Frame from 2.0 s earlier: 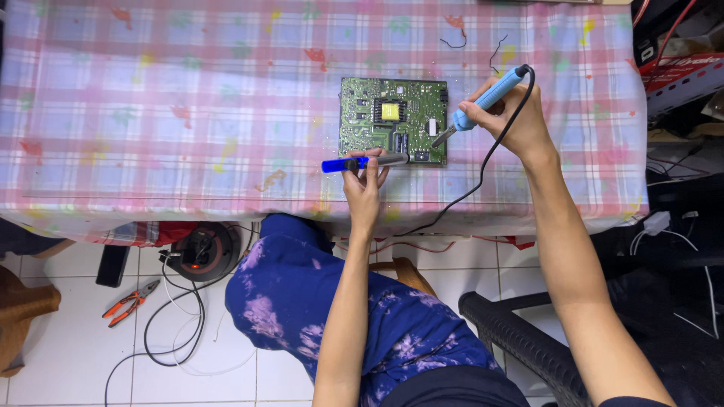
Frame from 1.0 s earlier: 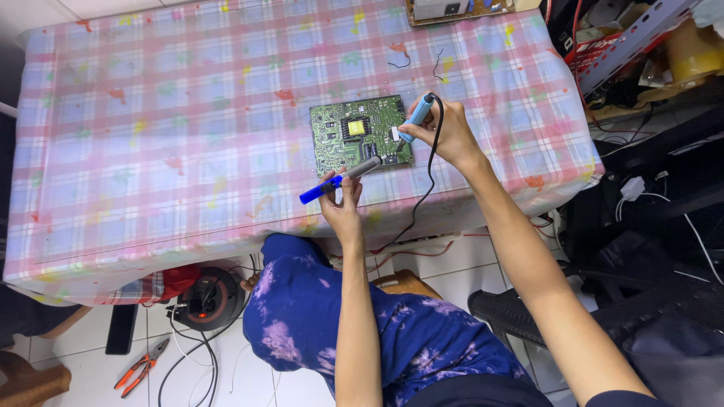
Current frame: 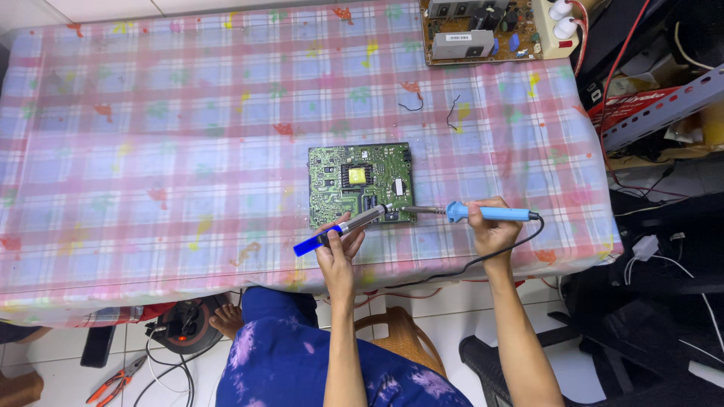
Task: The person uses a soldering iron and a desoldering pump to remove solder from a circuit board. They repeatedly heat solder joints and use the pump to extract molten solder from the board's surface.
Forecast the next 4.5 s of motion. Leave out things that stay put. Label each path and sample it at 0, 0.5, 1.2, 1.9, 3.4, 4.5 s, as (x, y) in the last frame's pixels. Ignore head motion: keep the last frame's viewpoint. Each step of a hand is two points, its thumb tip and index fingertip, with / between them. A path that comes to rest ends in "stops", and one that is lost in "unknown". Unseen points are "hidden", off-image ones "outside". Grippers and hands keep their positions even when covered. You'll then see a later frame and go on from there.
blue and silver desoldering pump: (342, 230) (351, 224) (361, 223) (343, 213) (328, 215) (264, 251)
left hand: (329, 232)/(335, 224) (357, 224)/(346, 219) (368, 222)/(358, 216) (350, 211)/(341, 204) (335, 210)/(325, 207) (211, 273)/(259, 261)
right hand: (470, 203)/(473, 206) (493, 195)/(485, 201) (498, 195)/(492, 201) (497, 194)/(492, 198) (489, 191)/(482, 197) (490, 190)/(483, 194)

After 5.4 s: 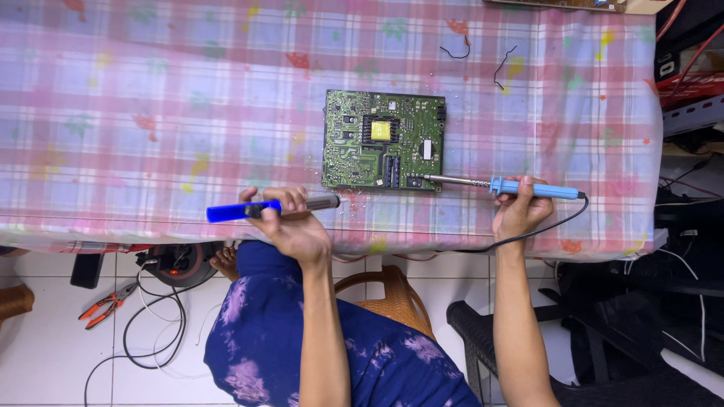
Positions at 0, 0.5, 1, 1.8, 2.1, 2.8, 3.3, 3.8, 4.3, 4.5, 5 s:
blue and silver desoldering pump: (276, 208) (359, 183) (371, 183) (373, 186) (373, 185) (372, 186) (368, 185) stops
left hand: (265, 207)/(252, 190) (374, 183)/(353, 165) (383, 185)/(367, 175) (385, 188)/(370, 178) (384, 188)/(370, 178) (384, 188)/(368, 178) (379, 186)/(363, 177) stops
right hand: (529, 175)/(519, 178) (528, 176)/(518, 179) (523, 175)/(516, 180) (519, 174)/(518, 178) stops

